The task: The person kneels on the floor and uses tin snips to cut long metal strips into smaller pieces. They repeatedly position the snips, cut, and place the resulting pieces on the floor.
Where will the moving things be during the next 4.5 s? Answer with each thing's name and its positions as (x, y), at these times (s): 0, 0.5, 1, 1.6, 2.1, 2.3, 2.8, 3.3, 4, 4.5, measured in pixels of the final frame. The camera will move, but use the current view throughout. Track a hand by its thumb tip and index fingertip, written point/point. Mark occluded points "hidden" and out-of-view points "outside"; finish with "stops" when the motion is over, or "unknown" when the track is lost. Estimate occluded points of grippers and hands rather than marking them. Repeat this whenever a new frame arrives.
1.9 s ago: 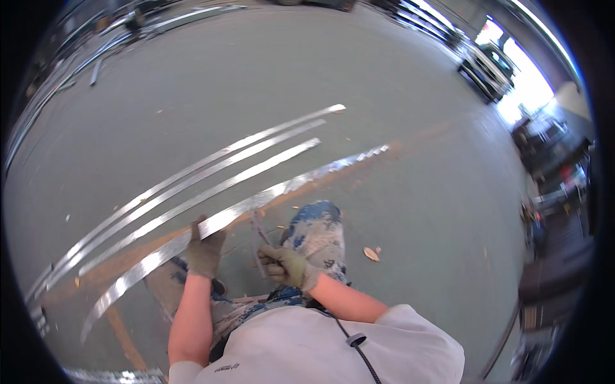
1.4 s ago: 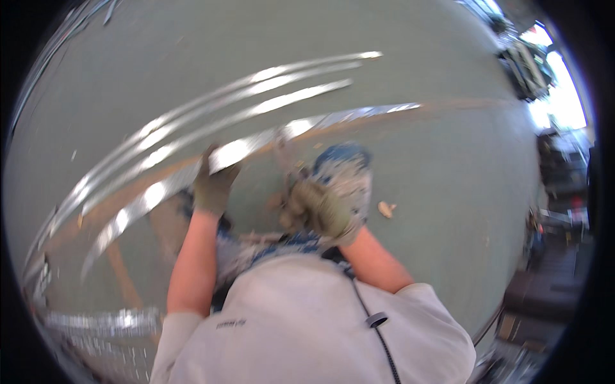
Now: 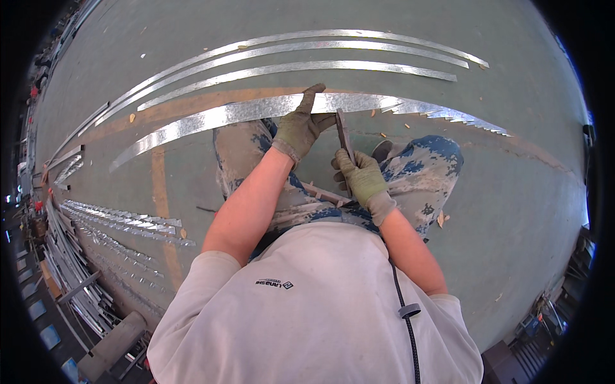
long shiny metal strip with serrated edge: (286, 106) (285, 105) (286, 106) (288, 106) (289, 107) (289, 108) (288, 106) (303, 97) (287, 108) (292, 106)
metal tin snips: (345, 144) (346, 144) (346, 146) (341, 146) (344, 147) (347, 148) (350, 145) (390, 140) (364, 148) (363, 149)
left hand: (308, 90)/(323, 88) (309, 91)/(323, 89) (306, 94)/(321, 91) (304, 94)/(319, 89) (303, 95)/(319, 92) (305, 96)/(321, 91) (275, 93)/(288, 85) (321, 79)/(333, 75) (315, 92)/(326, 88) (315, 90)/(328, 86)
right hand: (337, 152)/(335, 164) (337, 153)/(340, 160) (338, 155)/(336, 167) (342, 151)/(322, 171) (347, 153)/(332, 177) (350, 156)/(335, 178) (356, 149)/(334, 170) (397, 147)/(370, 155) (357, 158)/(353, 165) (355, 159)/(350, 164)

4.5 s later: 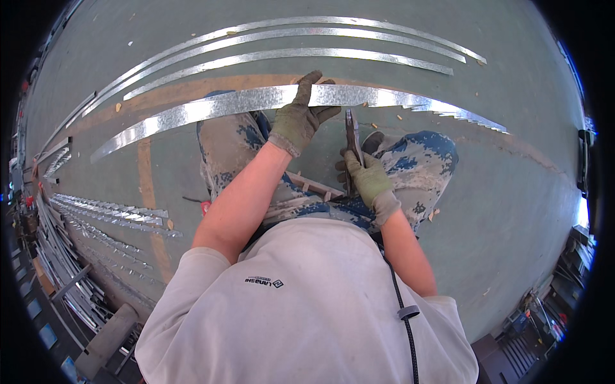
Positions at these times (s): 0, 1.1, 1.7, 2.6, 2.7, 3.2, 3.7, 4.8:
long shiny metal strip with serrated edge: (281, 96) (280, 97) (285, 95) (285, 96) (287, 95) (281, 99) (282, 96) (262, 102)
metal tin snips: (354, 142) (351, 138) (349, 138) (351, 141) (351, 141) (346, 156) (350, 150) (359, 148)
left hand: (305, 80)/(319, 75) (297, 80)/(315, 77) (302, 85)/(320, 84) (370, 117)/(378, 126) (370, 116)/(380, 124) (359, 121)/(368, 125) (360, 117)/(367, 120) (362, 113)/(363, 114)
right hand: (345, 152)/(340, 156) (343, 146)/(337, 157) (350, 148)/(328, 159) (347, 146)/(334, 162) (347, 148)/(335, 166) (348, 149)/(332, 161) (336, 165)/(359, 144) (343, 167)/(351, 151)

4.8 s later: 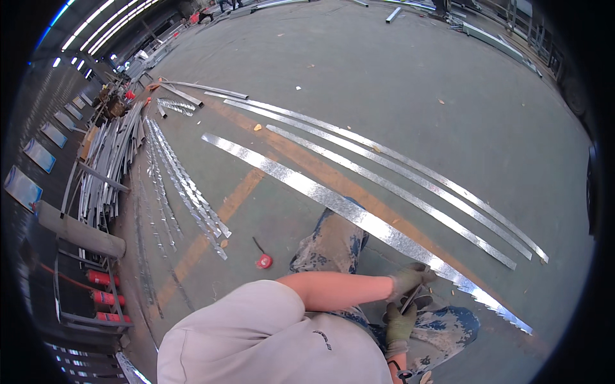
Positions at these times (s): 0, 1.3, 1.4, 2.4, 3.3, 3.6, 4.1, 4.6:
long shiny metal strip with serrated edge: (370, 223) (377, 222) (378, 222) (376, 221) (379, 224) (385, 227) stops
metal tin snips: (411, 298) (445, 301) (445, 300) (414, 294) (412, 296) (413, 291) (409, 286) (407, 284)
left hand: (430, 273)/(430, 274) (416, 226)/(425, 226) (419, 228)/(427, 227) (412, 231)/(421, 228) (407, 231)/(414, 229) (408, 231)/(417, 230) stops
right hand: (390, 305)/(403, 297) (421, 311)/(436, 301) (423, 309)/(436, 302) (404, 314)/(401, 316) (403, 309)/(398, 302) (404, 300)/(398, 299) (400, 292)/(394, 293) (397, 291)/(391, 291)

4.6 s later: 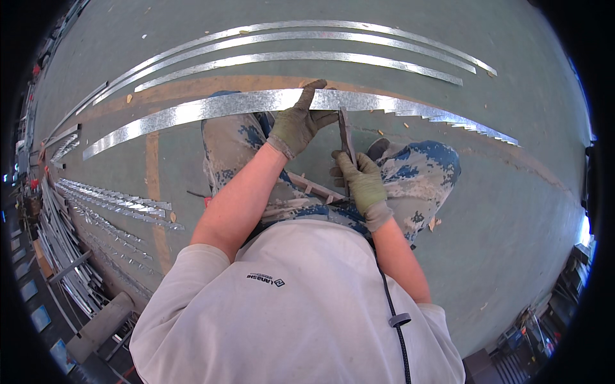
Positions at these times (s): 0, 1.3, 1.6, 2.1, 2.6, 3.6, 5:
long shiny metal strip with serrated edge: (281, 99) (281, 100) (283, 100) (288, 100) (285, 100) (285, 101) (267, 100)
right hand: (340, 156)/(334, 159) (341, 152)/(343, 157) (337, 153)/(334, 160) (348, 157)/(331, 162) (346, 148)/(327, 161) (350, 153)/(327, 163) (329, 150)/(327, 161)

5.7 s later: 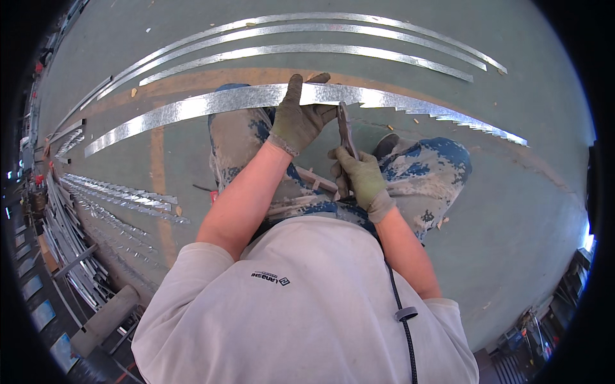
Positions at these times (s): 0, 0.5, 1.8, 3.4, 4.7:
long shiny metal strip with serrated edge: (277, 94) (284, 94) (281, 97) (259, 98) (291, 92)
left hand: (293, 75)/(326, 78) (297, 76)/(325, 78) (359, 119)/(360, 130) (358, 135)/(355, 140) (263, 78)/(287, 75)
right hand: (340, 148)/(331, 157) (339, 148)/(324, 155) (340, 147)/(329, 158) (352, 153)/(343, 172) (350, 156)/(324, 164)

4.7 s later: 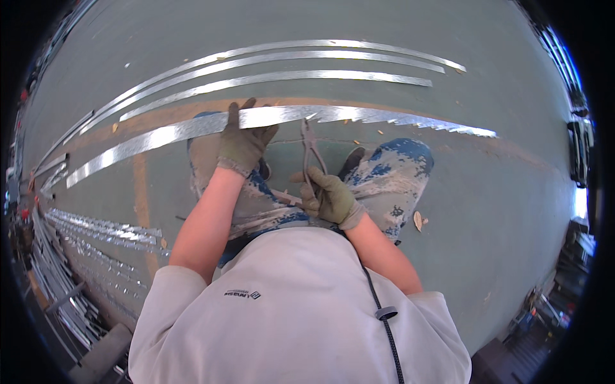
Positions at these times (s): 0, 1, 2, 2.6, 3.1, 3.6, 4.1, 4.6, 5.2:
long shiny metal strip with serrated edge: (258, 117) (289, 106) (306, 106) (300, 112) (286, 114) (261, 117) (254, 118) stops
metal tin snips: (309, 151) (330, 139) (347, 138) (341, 144) (335, 156) (321, 158) (317, 155) stops
left hand: (232, 106)/(253, 102) (249, 94)/(267, 88) (278, 96)/(293, 90) (268, 100)/(288, 98) (275, 100)/(295, 100) stops
right hand: (316, 168)/(293, 178) (325, 156)/(306, 163) (340, 148)/(320, 150) (343, 151)/(320, 150) (326, 177)/(316, 176) (319, 175)/(314, 175) (315, 171)/(312, 177) (314, 168)/(313, 175) (313, 163)/(310, 180)

